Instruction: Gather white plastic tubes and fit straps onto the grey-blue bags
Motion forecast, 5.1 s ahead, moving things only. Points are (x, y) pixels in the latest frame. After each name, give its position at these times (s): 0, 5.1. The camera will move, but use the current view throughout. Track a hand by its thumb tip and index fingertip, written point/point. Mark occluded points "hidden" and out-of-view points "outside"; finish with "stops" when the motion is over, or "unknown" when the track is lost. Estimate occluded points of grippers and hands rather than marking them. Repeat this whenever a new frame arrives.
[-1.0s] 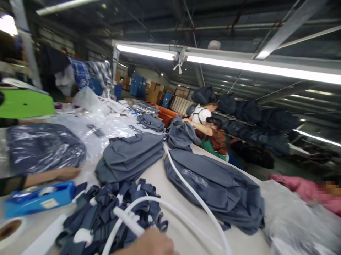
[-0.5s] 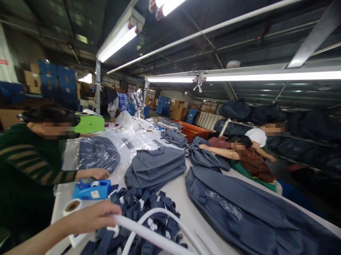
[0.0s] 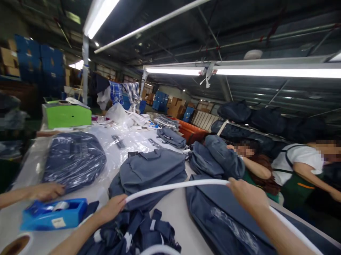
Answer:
bunch of white plastic tubes: (178, 185) (30, 199)
left hand: (127, 202)/(126, 209) (39, 190)/(40, 197)

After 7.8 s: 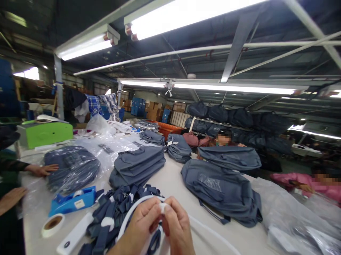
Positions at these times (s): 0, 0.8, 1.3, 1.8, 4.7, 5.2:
bunch of white plastic tubes: (163, 220) (169, 216) (165, 191) (165, 208) (169, 170) (164, 161)
left hand: (160, 203)/(155, 220) (177, 205)/(177, 205) (152, 129)/(153, 134) (122, 147)/(122, 148) (146, 208)/(155, 199) (145, 187)/(150, 186)
right hand: (166, 205)/(164, 220) (175, 203)/(174, 190) (150, 244)/(148, 230) outside unknown

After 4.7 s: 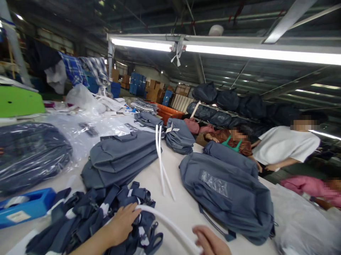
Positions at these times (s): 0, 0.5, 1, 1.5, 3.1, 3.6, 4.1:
bunch of white plastic tubes: (164, 169) (158, 156) outside hidden hidden hidden hidden
long curved white plastic tube: (152, 210) (152, 210) (152, 210) (152, 210) (183, 218) (179, 244) outside
left hand: (124, 229)/(140, 210) (124, 198)/(132, 195) (148, 252)/(149, 250) unknown

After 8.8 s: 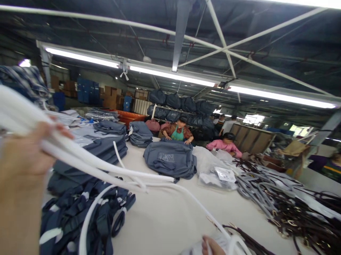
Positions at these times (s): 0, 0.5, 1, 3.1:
bunch of white plastic tubes: (141, 190) (173, 209) (145, 185) (157, 191)
long curved white plastic tube: (150, 183) (150, 184) (161, 182) (138, 170)

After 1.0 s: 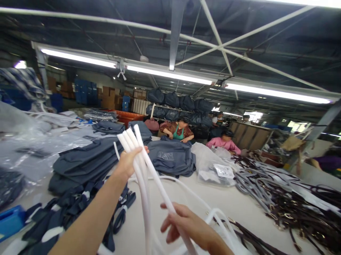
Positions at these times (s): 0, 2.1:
bunch of white plastic tubes: (144, 181) (156, 186)
long curved white plastic tube: (160, 177) (138, 167)
left hand: (144, 150)/(144, 147) (162, 174)/(162, 175)
right hand: (168, 207)/(162, 202) (182, 175)/(181, 168)

